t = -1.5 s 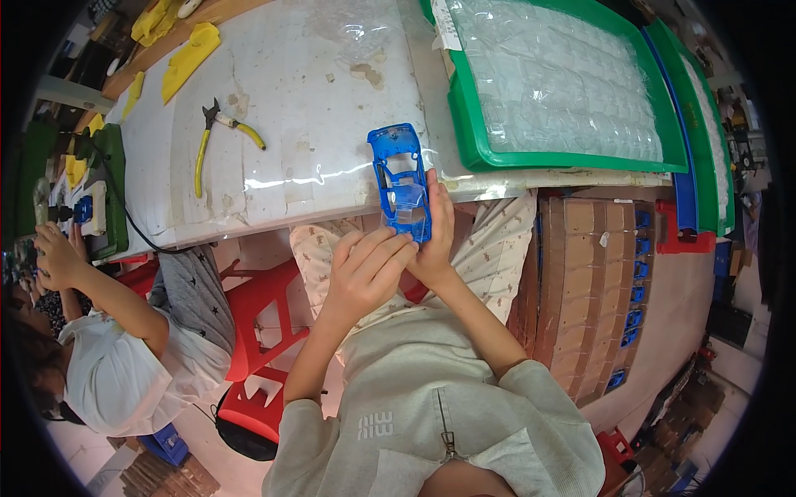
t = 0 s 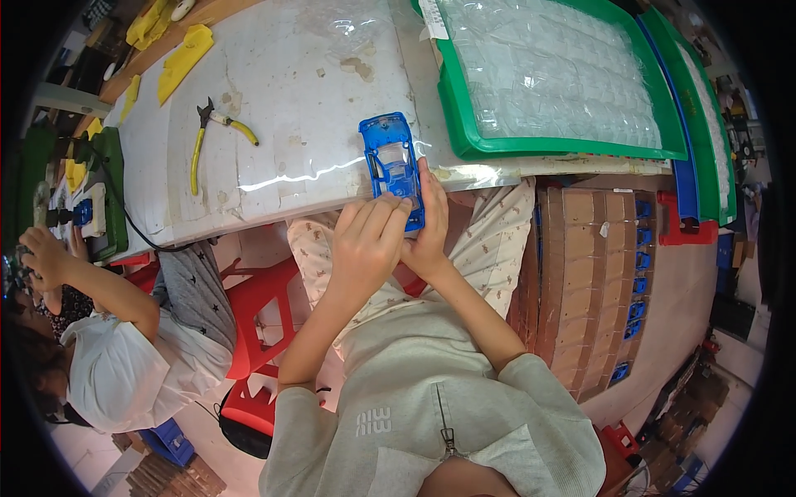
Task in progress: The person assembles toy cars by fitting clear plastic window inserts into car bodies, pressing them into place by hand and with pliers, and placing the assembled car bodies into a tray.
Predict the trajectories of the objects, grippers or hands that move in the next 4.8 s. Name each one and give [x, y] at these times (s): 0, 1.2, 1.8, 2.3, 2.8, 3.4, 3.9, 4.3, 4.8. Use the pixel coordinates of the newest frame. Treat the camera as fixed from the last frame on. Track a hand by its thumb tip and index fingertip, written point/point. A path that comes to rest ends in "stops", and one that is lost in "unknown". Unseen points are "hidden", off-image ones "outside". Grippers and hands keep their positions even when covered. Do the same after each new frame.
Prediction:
blue toy car body: [392, 171] [386, 180] [394, 202] [390, 206] [380, 202] [384, 195] [360, 200] [145, 183] [150, 187]
clear plastic window insert: [396, 176] [392, 185] [397, 198] [394, 203] [385, 202] [390, 196] hidden hidden hidden
left hand: [401, 222]/[404, 207] [384, 159]/[372, 129] [388, 193]/[379, 181] [386, 192]/[386, 186] [373, 189]/[373, 179] [400, 215]/[390, 186] [389, 226]/[355, 182] [165, 180]/[150, 189] [249, 98]/[238, 85]
right hand: [385, 216]/[425, 170] [393, 218]/[430, 161] [406, 189]/[408, 176] [403, 196]/[409, 177] [399, 206]/[399, 181] [400, 212]/[390, 183] [380, 247]/[394, 200] [610, 304]/[615, 300] [639, 270]/[644, 275]

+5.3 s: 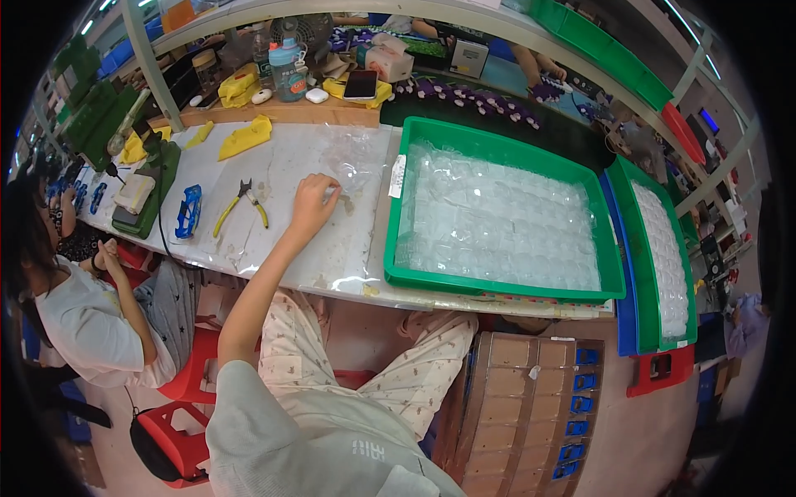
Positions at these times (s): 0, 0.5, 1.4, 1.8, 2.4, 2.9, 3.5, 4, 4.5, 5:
blue toy car body: hidden hidden [514, 398] [436, 347] [410, 351] [405, 356] [353, 276] [345, 287] [342, 286] [340, 278]
clear plastic window insert: hidden hidden [341, 331] [336, 325] [320, 283] [304, 301] [281, 284] [293, 256] [331, 299] [333, 288]
left hand: [338, 194]/[336, 189] [315, 178]/[312, 162] [326, 344]/[337, 339] [320, 349]/[331, 336] [331, 301]/[322, 282] [303, 326]/[313, 305] [273, 305]/[291, 291] [308, 275]/[299, 261] [324, 329]/[330, 313] [324, 326]/[334, 309]
right hand: [609, 421]/[611, 423] [614, 444]/[614, 442] [539, 399]/[518, 381] [466, 340]/[428, 326] [430, 341]/[400, 330] [421, 344]/[396, 333] [331, 284]/[363, 262] [319, 320]/[360, 274] [323, 318]/[360, 276] [325, 314]/[359, 274]

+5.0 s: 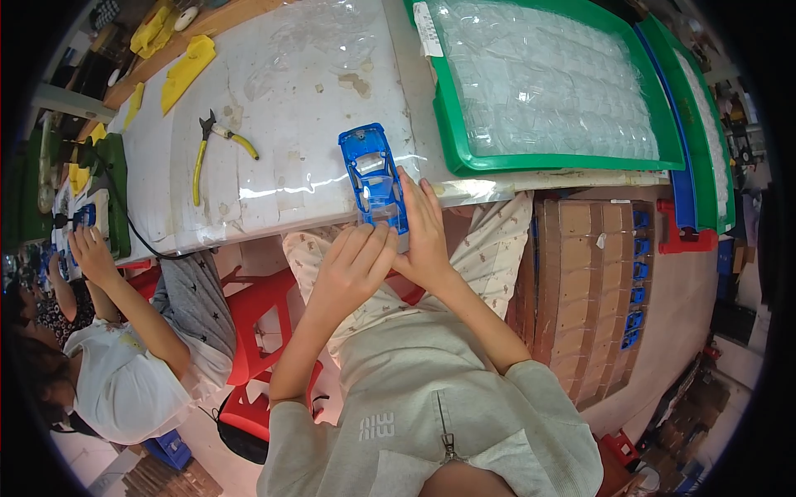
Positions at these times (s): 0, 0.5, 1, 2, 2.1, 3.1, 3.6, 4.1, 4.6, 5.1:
blue toy car body: [374, 180] [372, 179] [371, 180] [378, 204] [382, 210] [407, 209] [401, 213] [404, 205] [411, 198] [390, 193]
clear plastic window insert: [379, 203] [377, 194] [375, 186] [386, 205] [387, 207] [407, 205] [403, 209] [404, 202] [407, 196] [396, 195]
left hand: [383, 256]/[391, 232] [380, 254]/[389, 227] [381, 239]/[389, 216] [373, 181]/[360, 177] [378, 189]/[370, 180] [401, 199]/[386, 176] [394, 200]/[379, 189] [394, 195]/[380, 206] [390, 188]/[379, 196] [389, 192]/[373, 173]
right hand: [376, 237]/[408, 173] [373, 237]/[405, 174] [370, 238]/[405, 174] [381, 230]/[410, 169] [390, 215]/[402, 173] [417, 198]/[417, 182] [412, 205]/[414, 191] [412, 195]/[418, 188] [412, 190]/[419, 181] [410, 216]/[404, 192]

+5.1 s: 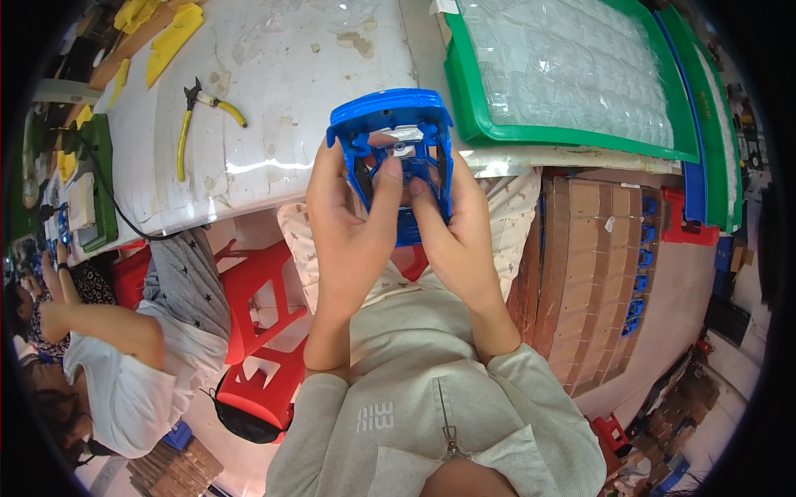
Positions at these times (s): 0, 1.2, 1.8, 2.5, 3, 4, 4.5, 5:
blue toy car body: [396, 162] [367, 157] [207, 165] hidden hidden hidden hidden hidden
clear plastic window insert: [402, 164] [366, 153] hidden hidden hidden hidden hidden hidden
blue toy car body: [631, 326] [631, 326] [631, 326] [631, 326] [644, 338] [406, 247] [403, 216] [442, 206]
clear plastic window insert: hidden hidden hidden hidden hidden [300, 121] [330, 160] [395, 257]
left hand: [395, 161]/[376, 139] [319, 193]/[376, 140] [196, 188]/[201, 162] [151, 127]/[131, 125] [293, 54]/[286, 37] [272, 129]/[266, 125] [364, 194]/[338, 159] [375, 296]/[396, 278]
right hand: [417, 189]/[412, 161] [393, 330]/[366, 251] [418, 311]/[408, 289] [622, 310]/[622, 326] [629, 326]/[625, 341] [476, 234]/[448, 229] [493, 229]/[464, 214] [522, 232]/[482, 191]

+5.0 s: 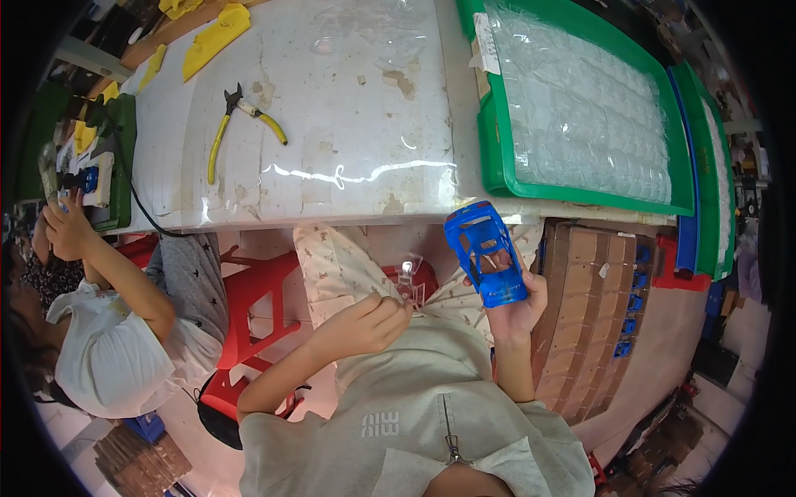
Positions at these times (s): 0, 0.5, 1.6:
blue toy car body: [486, 255] [492, 270] [452, 245]
clear plastic window insert: [408, 286] [378, 220] [333, 176]
left hand: [385, 321]/[407, 305] [357, 248]/[376, 226] [338, 201]/[344, 186]
right hand: [527, 274]/[495, 235] [529, 275]/[497, 255] [484, 273]/[444, 211]

